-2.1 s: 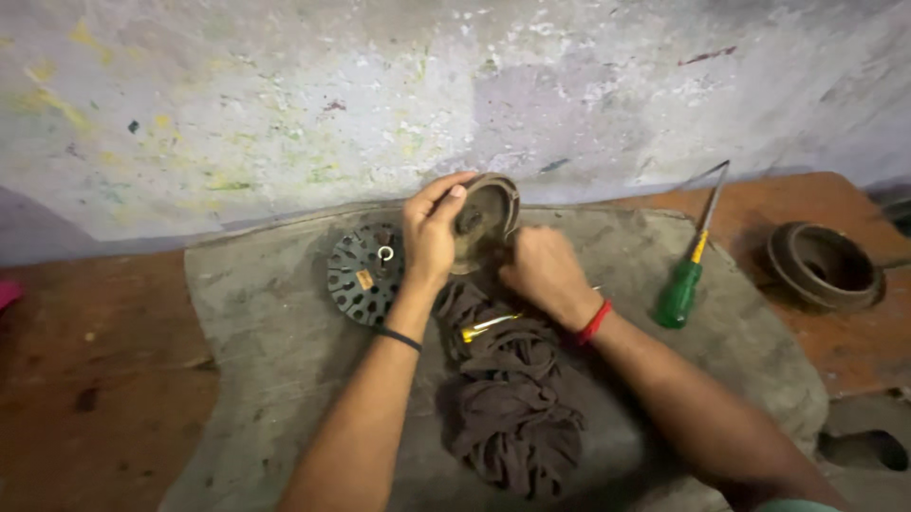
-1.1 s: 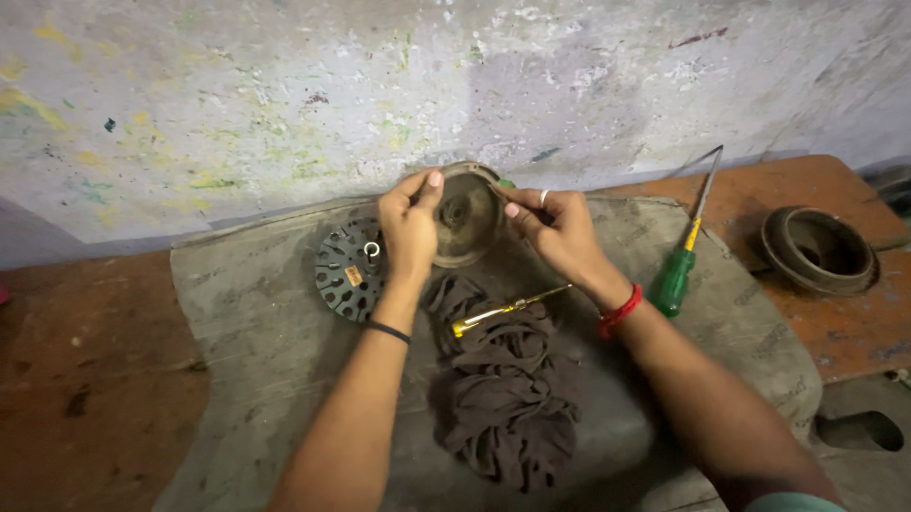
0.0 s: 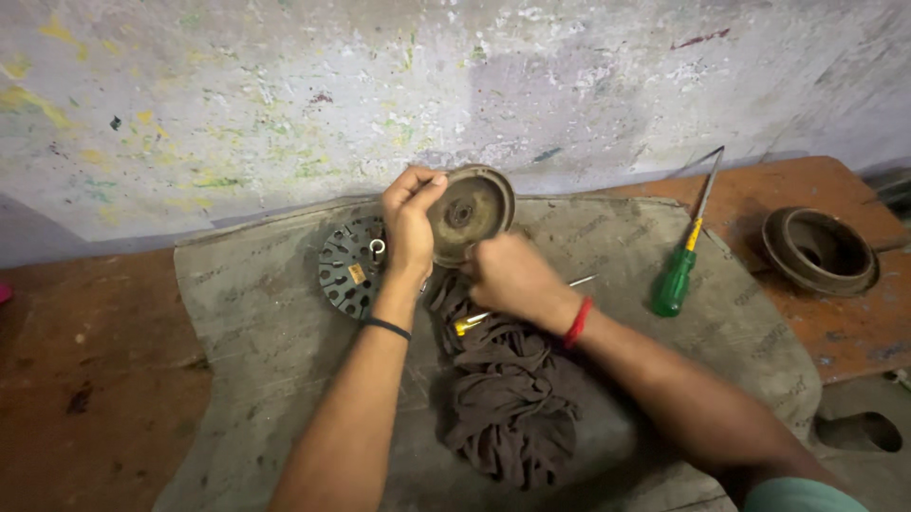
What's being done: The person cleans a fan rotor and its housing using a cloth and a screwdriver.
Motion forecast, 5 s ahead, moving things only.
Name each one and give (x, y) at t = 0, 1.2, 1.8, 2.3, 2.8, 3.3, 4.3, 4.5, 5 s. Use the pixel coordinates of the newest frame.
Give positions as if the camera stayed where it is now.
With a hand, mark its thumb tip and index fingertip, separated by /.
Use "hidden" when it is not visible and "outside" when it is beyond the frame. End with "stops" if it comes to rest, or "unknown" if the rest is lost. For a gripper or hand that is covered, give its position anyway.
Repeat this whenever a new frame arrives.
round metal fan housing cover: (465, 215) (462, 215) (463, 216) (460, 215) (472, 227) (469, 236) (470, 237) (476, 236) (477, 233)
green sandpaper strip: hidden hidden hidden hidden (523, 163) (470, 214) (480, 222) (487, 219) (478, 225)
left hand: (439, 181)/(444, 184) (436, 183)/(442, 187) (438, 182)/(443, 184) (436, 179)/(442, 184) (434, 179)/(441, 182) (439, 188)/(444, 189) (447, 192)/(454, 194) (465, 196)/(471, 186) (456, 186)/(470, 181)
right hand: (470, 272)/(471, 265) (456, 257)/(446, 252) (480, 262)/(472, 254) (480, 265)/(470, 255) (528, 184)/(518, 161) (477, 234)/(476, 222) (486, 229)/(486, 218) (495, 234)/(487, 214) (501, 254)/(490, 238)

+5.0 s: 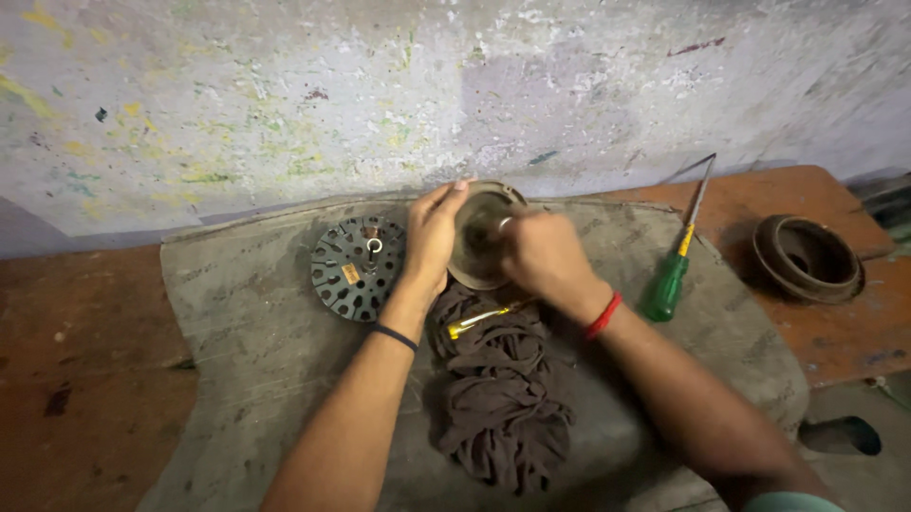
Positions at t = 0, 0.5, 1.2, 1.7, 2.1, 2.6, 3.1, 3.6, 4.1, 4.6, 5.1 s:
green sandpaper strip: (483, 226) (474, 231) (492, 276) (492, 276) (492, 276) (475, 267) (473, 223) (476, 219) (465, 235) (469, 217) (488, 206)
left hand: (462, 187)/(475, 182) (454, 184)/(464, 181) (445, 186)/(457, 185) (447, 185)/(458, 184) (447, 186)/(458, 186) (447, 190)/(463, 190) (448, 188)/(469, 187) stops
right hand: (507, 256)/(495, 240) (477, 273)/(465, 256) (689, 186)/(695, 153) unknown

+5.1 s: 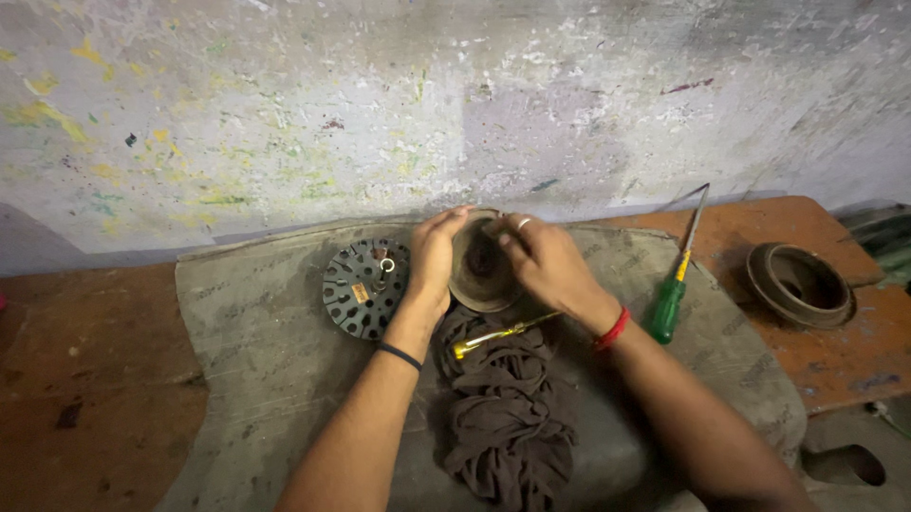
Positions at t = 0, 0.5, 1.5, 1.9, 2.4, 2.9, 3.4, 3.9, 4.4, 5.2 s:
round metal fan housing cover: (484, 260) (483, 256) (482, 262) (481, 261) (479, 263) (483, 264) (483, 263) (458, 244) stops
green sandpaper strip: (491, 230) (493, 237) (496, 248) (487, 274) (485, 284) (485, 283) (489, 268) (493, 253) hidden hidden
left hand: (461, 215)/(472, 207) (463, 214)/(473, 207) (455, 215)/(470, 210) (453, 214)/(469, 210) (452, 215)/(469, 212) (467, 221)/(472, 216) (472, 223)/(471, 215) (440, 208)/(435, 195) (442, 211)/(439, 197) (447, 212)/(444, 197)
right hand: (504, 238)/(494, 227) (485, 270)/(481, 259) (495, 270)/(488, 238) (508, 285)/(474, 246) (508, 295)/(482, 267) (505, 309)/(504, 292) (514, 307)/(510, 299) (497, 270)/(483, 251) (491, 284)/(488, 279) (491, 286)/(487, 284)

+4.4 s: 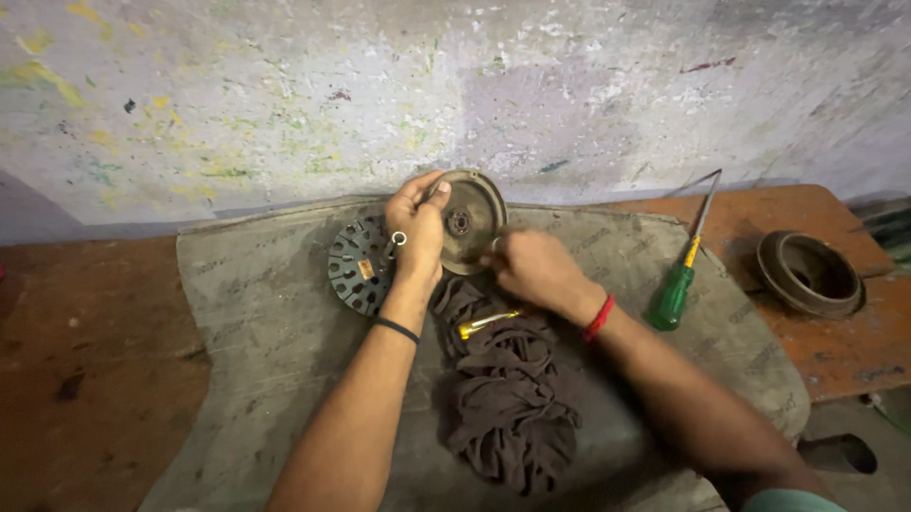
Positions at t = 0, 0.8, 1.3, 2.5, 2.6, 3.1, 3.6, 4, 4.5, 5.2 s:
round metal fan housing cover: (463, 223) (469, 222) (466, 219) (469, 222) (471, 219) (482, 230) (481, 235) (481, 235) (482, 239) (485, 242)
green sandpaper strip: hidden hidden hidden hidden hidden hidden (480, 246) (466, 250) (471, 238) (476, 222)
left hand: (448, 185)/(445, 171) (453, 186)/(450, 170) (451, 186)/(448, 169) (453, 187)/(450, 170) (452, 187)/(450, 170) (463, 198)/(464, 178) (448, 189)/(465, 185) (443, 181)/(468, 183) (451, 186)/(473, 187) (462, 195)/(473, 186)
right hand: (496, 260)/(493, 256) (496, 262)/(492, 260) (504, 257)/(500, 250) (487, 271)/(485, 267) (484, 268)/(483, 266) (477, 257)/(480, 253) (476, 261)/(485, 234) (471, 249)/(479, 238) (466, 234)/(479, 225) (477, 224)/(486, 215)

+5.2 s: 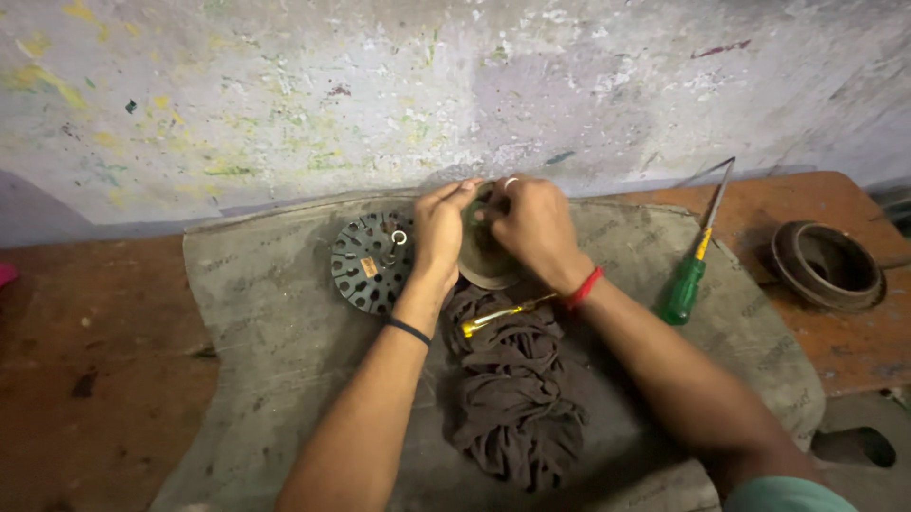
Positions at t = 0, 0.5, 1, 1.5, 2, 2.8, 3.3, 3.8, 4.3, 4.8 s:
green sandpaper strip: (481, 216) (470, 230) hidden hidden hidden hidden hidden hidden (484, 252) (499, 262)
right hand: (482, 218)/(491, 209) (474, 235)/(490, 228) (481, 240)/(483, 233) (485, 231)/(482, 220) (485, 221)/(486, 212) (490, 226)/(487, 218) (491, 241)/(484, 235) (493, 232)/(487, 223) (478, 248)/(489, 244) (508, 261)/(514, 253)

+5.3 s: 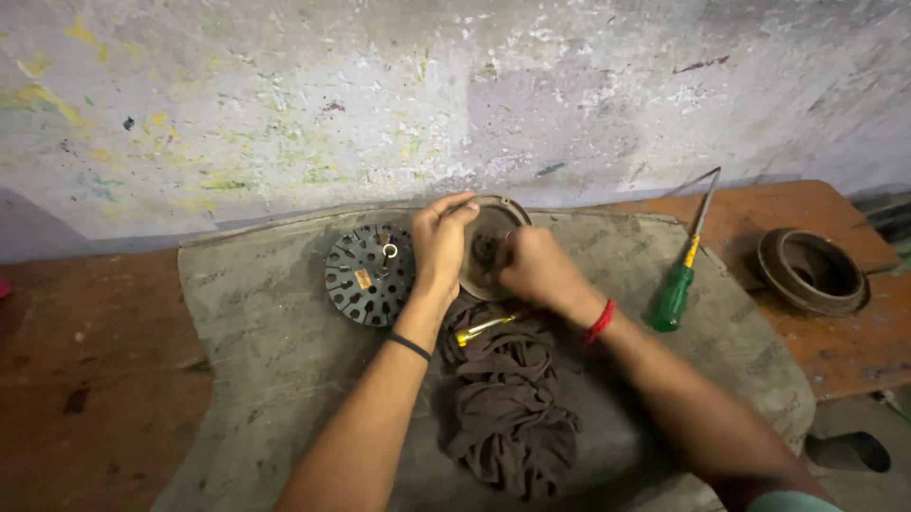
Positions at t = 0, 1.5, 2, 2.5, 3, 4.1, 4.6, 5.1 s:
round metal fan housing cover: (490, 247) (483, 251) (484, 253) (483, 255) (483, 255) (521, 230) (508, 205) (495, 210)
green sandpaper strip: hidden hidden hidden hidden (563, 197) (596, 185) (600, 182) (588, 190)
left hand: (471, 209)/(474, 195) (469, 212)/(471, 195) (463, 212)/(469, 197) (462, 212)/(468, 198) (475, 214)/(468, 186) (506, 234)/(525, 205) (486, 212)/(499, 186) (491, 203)/(487, 172)
right hand: (503, 268)/(507, 259) (518, 256)/(522, 248) (510, 261)/(515, 252) (506, 270)/(506, 263) (554, 180)/(565, 193) (607, 151)/(608, 169) (605, 149)/(606, 167) (588, 161)/(591, 176)

